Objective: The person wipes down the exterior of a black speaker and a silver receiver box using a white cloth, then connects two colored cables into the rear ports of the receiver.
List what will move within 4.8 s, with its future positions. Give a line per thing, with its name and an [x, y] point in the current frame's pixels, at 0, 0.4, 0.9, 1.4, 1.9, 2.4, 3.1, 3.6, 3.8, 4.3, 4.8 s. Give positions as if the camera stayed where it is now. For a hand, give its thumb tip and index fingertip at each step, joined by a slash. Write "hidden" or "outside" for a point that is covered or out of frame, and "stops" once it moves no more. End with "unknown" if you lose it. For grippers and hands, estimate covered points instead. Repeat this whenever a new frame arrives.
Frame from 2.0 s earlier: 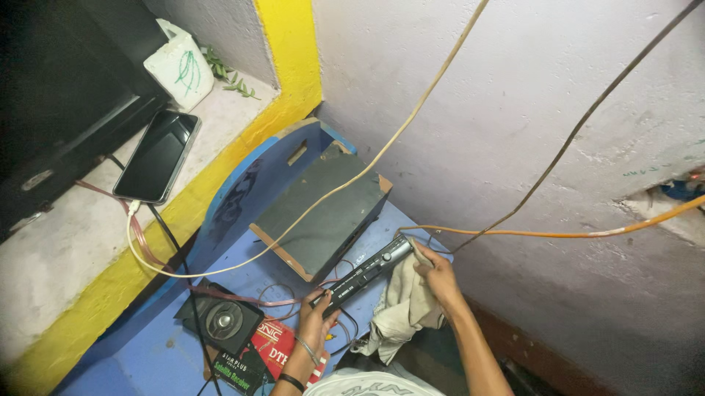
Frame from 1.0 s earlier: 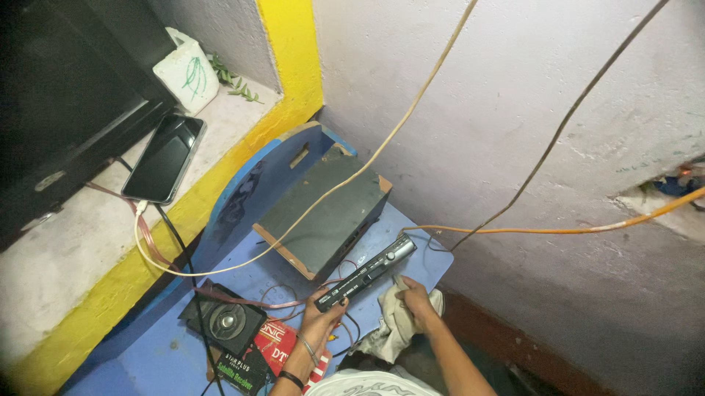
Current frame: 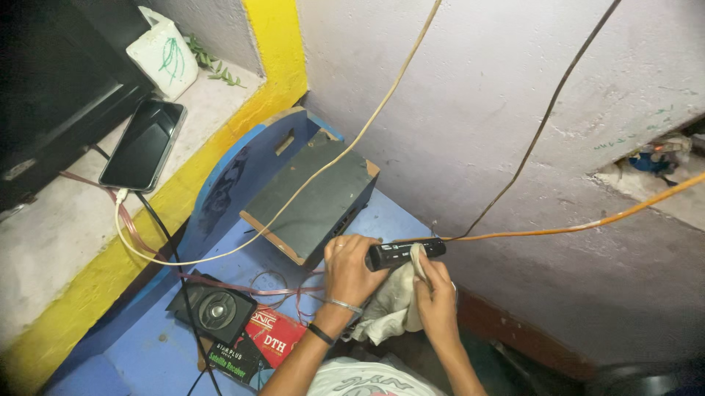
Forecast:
white cloth: [391, 305] [405, 302] [404, 298] [399, 311] [404, 304] [424, 297] [392, 313] [391, 313] [394, 310] [380, 320] [415, 304]
left hand: [389, 263]/[377, 246] [394, 283]/[391, 234] [387, 266]/[391, 245] [390, 272]/[388, 249] [389, 274]/[390, 251] [385, 268]/[389, 248] [391, 270]/[382, 253] [389, 272]/[376, 242] [389, 275]/[378, 245] [387, 273]/[374, 244] [387, 277]/[387, 254]
right hand: [419, 282]/[419, 253] [434, 270]/[437, 242] [438, 276]/[437, 246] [428, 283]/[422, 249] [438, 276]/[434, 239] [391, 295]/[385, 262] [419, 277]/[412, 245] [423, 287]/[412, 253] [421, 282]/[412, 248] [410, 298]/[390, 262] [457, 277]/[452, 249]

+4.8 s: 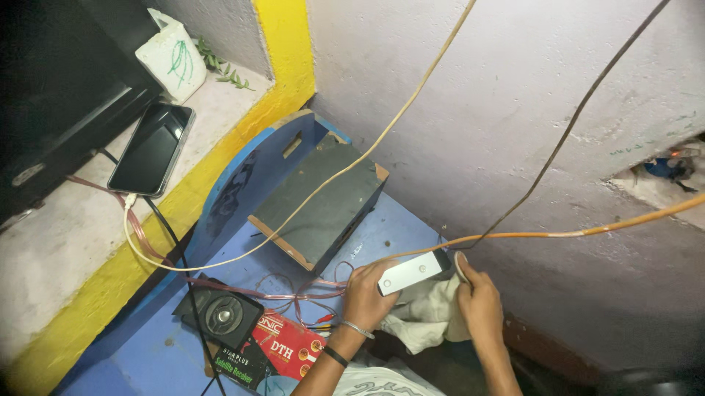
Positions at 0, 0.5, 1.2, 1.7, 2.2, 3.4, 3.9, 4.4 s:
silver receiver box: [413, 273] [409, 278] [379, 310] [367, 294] [348, 296] [383, 307] [428, 317] [438, 321]
white cloth: [426, 314] [436, 329] [461, 346] [442, 358] [418, 326] [298, 310] stops
left hand: [397, 285]/[397, 263] [389, 292]/[396, 267] [329, 336]/[348, 300] [284, 335]/[309, 319] [308, 346]/[298, 320] [343, 346]/[333, 318] [313, 348]/[325, 346] [299, 308]/[297, 308]
right hand: [466, 285]/[461, 256] [451, 303]/[450, 277] [435, 284]/[422, 285] [437, 270]/[426, 268] [454, 239]/[435, 240] [437, 273]/[417, 267] [466, 276]/[452, 273] [476, 281]/[461, 278]

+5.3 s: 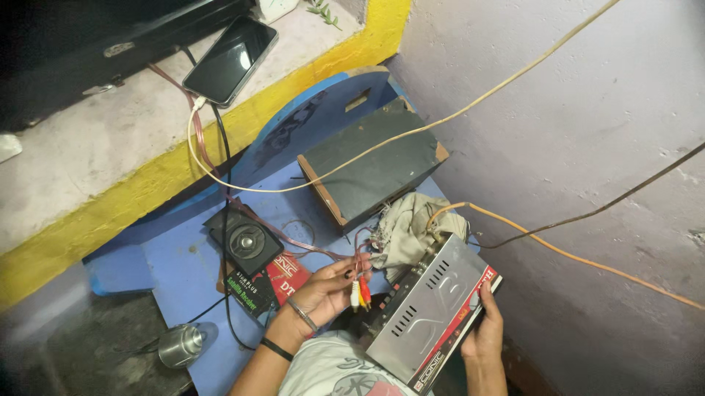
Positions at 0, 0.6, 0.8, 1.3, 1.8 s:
cable with red, yellow and white plugs: [360, 290] [383, 269] [386, 268] [390, 259] [398, 252]
left hand: [353, 274]/[368, 257] [384, 272]/[390, 258] [387, 263]/[395, 254] [396, 267]/[402, 252] [404, 258]/[407, 245]

